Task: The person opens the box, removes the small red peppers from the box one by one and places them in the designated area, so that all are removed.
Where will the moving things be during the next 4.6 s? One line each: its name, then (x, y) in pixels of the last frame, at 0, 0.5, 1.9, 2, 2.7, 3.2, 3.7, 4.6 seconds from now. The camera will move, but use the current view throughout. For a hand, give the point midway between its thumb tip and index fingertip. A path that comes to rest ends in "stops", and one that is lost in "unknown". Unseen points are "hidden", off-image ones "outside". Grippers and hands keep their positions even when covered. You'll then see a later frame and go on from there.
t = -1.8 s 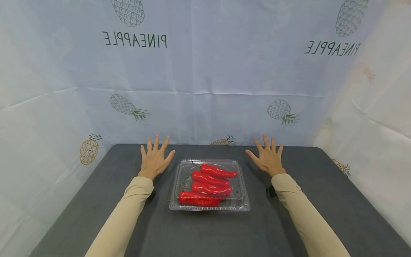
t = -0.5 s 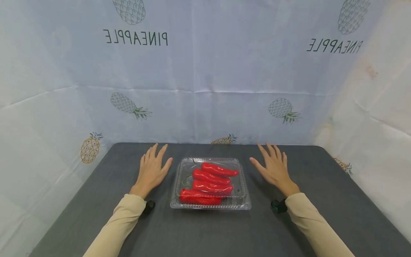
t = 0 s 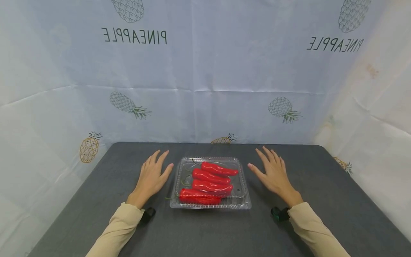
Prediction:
left hand: (168, 159) (169, 167) (173, 194) (172, 197) (170, 207) (171, 208) (171, 206) (173, 205)
right hand: (254, 159) (253, 166) (246, 188) (246, 190) unknown

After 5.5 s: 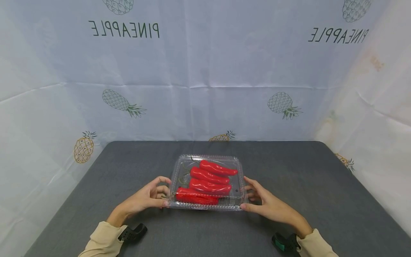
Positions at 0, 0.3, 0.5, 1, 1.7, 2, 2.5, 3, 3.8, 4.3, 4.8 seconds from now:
right hand: (243, 192) (243, 192) (244, 191) (248, 201) (248, 210) (247, 209) (247, 209) (246, 209) (245, 212) (248, 190) (245, 192)

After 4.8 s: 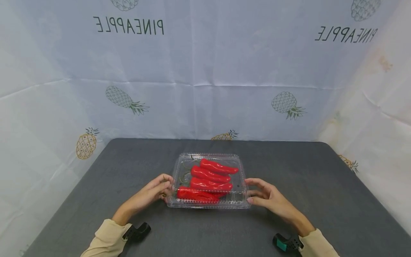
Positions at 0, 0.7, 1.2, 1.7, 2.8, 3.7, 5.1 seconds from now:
left hand: (171, 186) (175, 189) (179, 190) stops
right hand: (248, 192) (247, 186) (248, 176) (247, 166) (240, 161) (235, 167) (214, 169)

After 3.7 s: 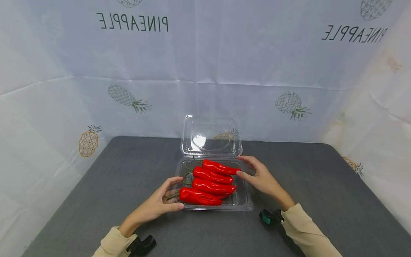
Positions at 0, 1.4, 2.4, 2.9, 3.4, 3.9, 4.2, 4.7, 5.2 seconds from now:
small red pepper: (220, 168) (219, 167) (221, 169) (225, 163) (233, 158) (242, 156) (250, 155) (258, 154) (263, 153)
right hand: (238, 167) (217, 169) (217, 170) (222, 164) (231, 157) (241, 154) (249, 153) (258, 152) (264, 152)

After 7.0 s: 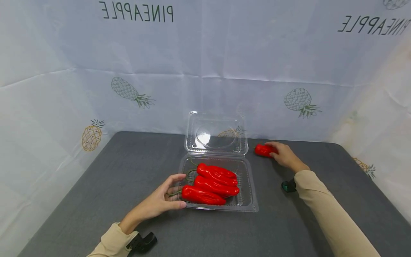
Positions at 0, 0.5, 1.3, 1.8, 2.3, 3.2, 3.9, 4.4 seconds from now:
right hand: (270, 149) (270, 149) (270, 151) (270, 153) (266, 157) (249, 163) (234, 170) (222, 174)

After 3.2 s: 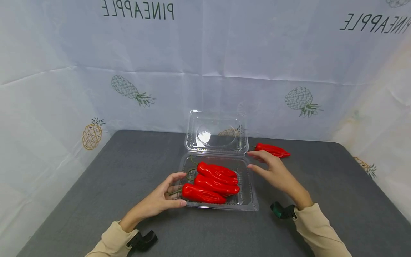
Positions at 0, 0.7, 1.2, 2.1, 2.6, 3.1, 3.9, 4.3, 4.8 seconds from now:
small red pepper: (216, 173) (216, 173) (216, 173) (216, 173) (217, 173) (218, 171) (223, 171) (229, 167) (240, 163)
right hand: (249, 162) (234, 169) (222, 173) (211, 175) (211, 175) (213, 173) (219, 174) (227, 169) (237, 164)

